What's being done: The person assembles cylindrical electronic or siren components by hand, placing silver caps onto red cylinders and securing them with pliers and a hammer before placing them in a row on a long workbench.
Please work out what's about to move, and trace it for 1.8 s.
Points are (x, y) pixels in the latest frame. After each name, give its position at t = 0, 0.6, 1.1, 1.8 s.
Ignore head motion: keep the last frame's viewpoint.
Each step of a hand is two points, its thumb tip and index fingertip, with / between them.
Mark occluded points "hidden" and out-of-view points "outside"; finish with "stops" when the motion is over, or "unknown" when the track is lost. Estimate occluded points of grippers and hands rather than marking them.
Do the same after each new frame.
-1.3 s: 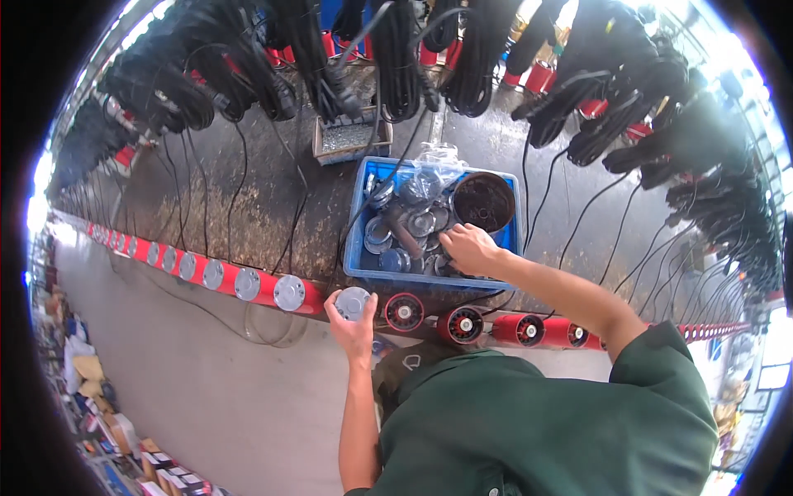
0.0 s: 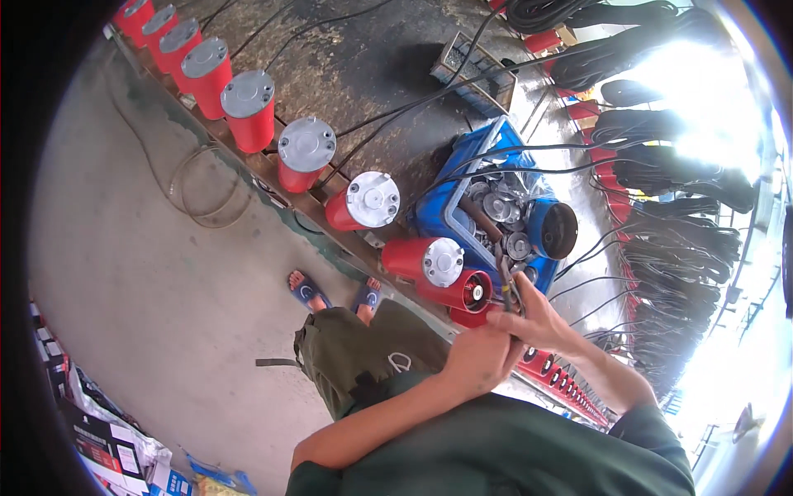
metal pliers: (508, 288) (488, 257) (495, 286) (501, 287)
left hand: (508, 347)/(494, 323) (466, 276)/(432, 232) (463, 274)/(443, 237) (462, 272)/(442, 233)
right hand: (492, 321)/(508, 291) (525, 250)/(508, 233) (515, 313)/(511, 299) (508, 327)/(505, 320)

